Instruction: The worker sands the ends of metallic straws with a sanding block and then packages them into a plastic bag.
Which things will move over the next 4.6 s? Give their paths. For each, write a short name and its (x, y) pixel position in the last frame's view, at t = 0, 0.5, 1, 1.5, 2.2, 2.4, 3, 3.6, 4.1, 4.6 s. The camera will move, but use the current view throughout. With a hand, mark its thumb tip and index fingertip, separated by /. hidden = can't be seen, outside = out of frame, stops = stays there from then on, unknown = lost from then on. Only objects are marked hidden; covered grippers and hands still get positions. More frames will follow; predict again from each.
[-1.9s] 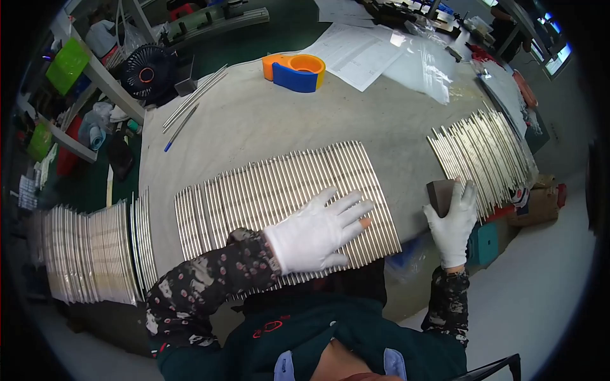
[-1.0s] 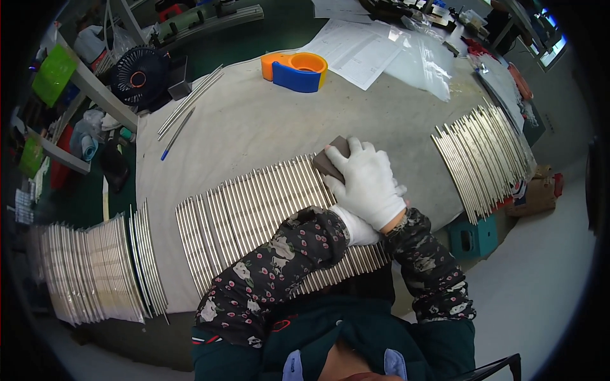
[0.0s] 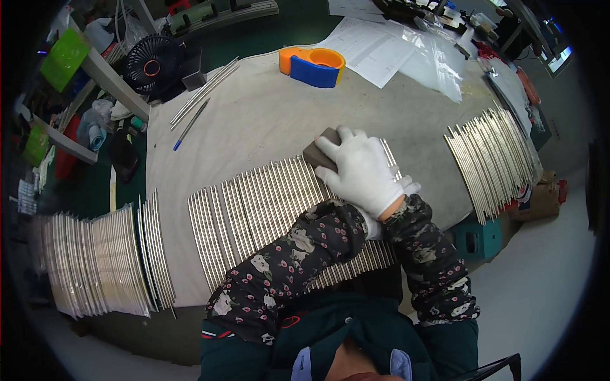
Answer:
brown sanding block: (323, 150) (409, 136) (369, 143) (422, 149) (375, 134) (290, 159) (280, 147) (359, 147) (216, 186) (304, 142)
row of metal straws: (294, 219) (304, 214) (303, 215) (309, 217) (303, 222) (300, 223) (308, 220) (297, 224) (312, 219) (310, 223)
left hand: (411, 214)/(415, 191) (418, 228)/(423, 194) (411, 228)/(412, 196) (377, 252)/(399, 212) (341, 252)/(357, 215) (337, 253)/(346, 222) (337, 250)/(344, 222) (279, 268)/(287, 222) (291, 263)/(294, 225) (295, 262)/(299, 221)
right hand: (321, 169)/(321, 143) (400, 142)/(406, 128) (369, 158)/(372, 134) (421, 158)/(428, 137) (357, 148)/(360, 133) (291, 177)/(289, 156) (279, 163)/(280, 141) (356, 161)/(361, 136) (225, 199)/(220, 173) (303, 155)/(308, 143)

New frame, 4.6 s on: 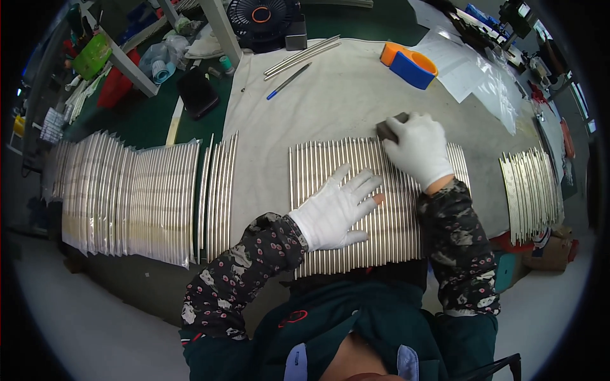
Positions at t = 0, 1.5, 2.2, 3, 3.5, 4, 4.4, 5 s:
brown sanding block: (393, 129) (495, 175) stops
left hand: (363, 236)/(377, 197) (281, 199)/(275, 172) (279, 198)/(275, 171) (275, 198)/(274, 171) (278, 197)/(272, 172) (274, 197)/(272, 171) (281, 198)/(272, 171) (282, 199)/(268, 172)
right hand: (392, 140)/(397, 130) (461, 241)/(466, 237) (455, 250)/(462, 238) (455, 253)/(467, 227) (455, 253)/(466, 228) (457, 252)/(470, 226) stops

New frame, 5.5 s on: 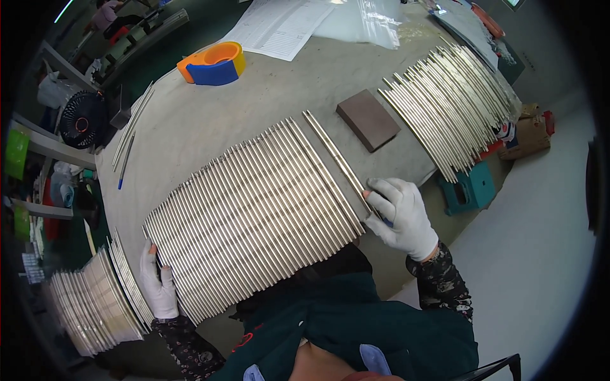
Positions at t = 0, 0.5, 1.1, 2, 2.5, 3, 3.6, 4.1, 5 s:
pair of metal straws: (343, 163) (339, 155) (337, 151) (228, 91) stops
left hand: (164, 265)/(150, 245) (173, 267)/(157, 246) (179, 264)/(163, 245) (182, 265)/(164, 243) (174, 267)/(161, 247) (170, 272)/(156, 252) (167, 268)/(153, 248) stops
right hand: (369, 221)/(370, 196) (376, 193)/(380, 186) (377, 181)/(377, 171) (268, 87)/(259, 81) (324, 253)/(319, 195) (324, 261)/(318, 211) (346, 260)/(341, 213) (356, 251)/(354, 212) (345, 267)/(341, 226)

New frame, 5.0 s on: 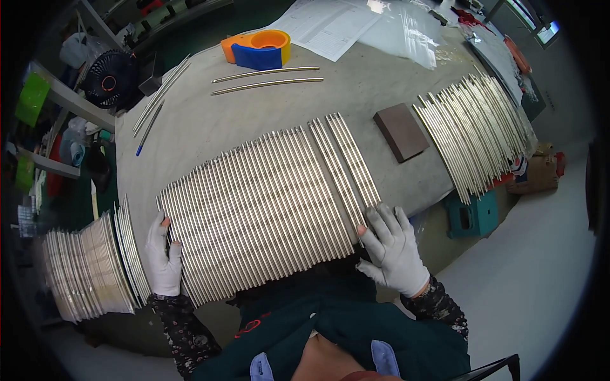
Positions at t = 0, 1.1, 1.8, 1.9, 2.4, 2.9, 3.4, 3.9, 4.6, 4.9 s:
brown sanding block: (400, 132) (400, 132) (400, 132) (400, 132) (400, 132) (400, 132) (400, 132) (384, 153) (377, 171) (393, 162)
left hand: (175, 239)/(164, 218) (177, 241)/(165, 219) (251, 166)/(248, 134) (283, 144)/(285, 119) (311, 129)/(309, 117) (314, 114)/(304, 108) (317, 115)/(315, 112) stops
right hand: (357, 267)/(361, 226) (358, 269)/(357, 231) (371, 238)/(366, 228) (369, 238)/(363, 229) (371, 238)/(364, 227) (365, 236)/(363, 229) (391, 218)/(399, 195) (370, 170)/(387, 132) (363, 188)/(378, 153) (380, 175)/(397, 144)

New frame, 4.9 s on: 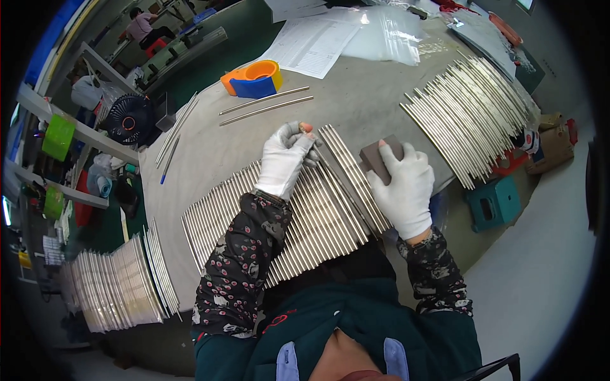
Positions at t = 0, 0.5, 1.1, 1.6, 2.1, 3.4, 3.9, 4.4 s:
brown sanding block: (383, 160) (382, 159) (404, 143) (404, 142) (404, 142) (409, 149) stops
single metal straw: (337, 181) (337, 181) (341, 183) (341, 184) (341, 180) (344, 182) (344, 182) (350, 175)
left hand: (310, 133)/(308, 127) (309, 133)/(308, 127) (312, 134)/(311, 131) (377, 261)/(391, 215) (393, 247)/(403, 217) (191, 249)/(179, 234) stops
right hand: (375, 174)/(385, 143) (369, 179)/(379, 146) (396, 156)/(407, 127) (399, 154)/(415, 134) (402, 154)/(416, 135) (394, 214)/(392, 207) (389, 216)/(389, 205) (376, 220)/(379, 208)

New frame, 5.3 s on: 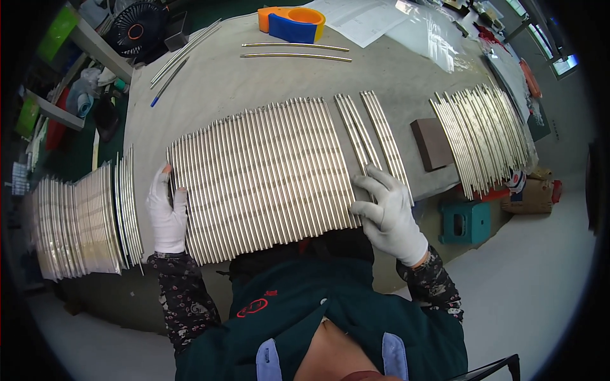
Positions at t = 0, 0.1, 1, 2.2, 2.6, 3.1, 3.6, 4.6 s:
right hand: (369, 213)/(363, 210) (370, 217)/(361, 214) (356, 223)/(345, 216) (331, 227)/(316, 219) (328, 230)/(312, 222) (320, 235)/(304, 227) (315, 235)/(295, 229) (286, 238)/(267, 228)

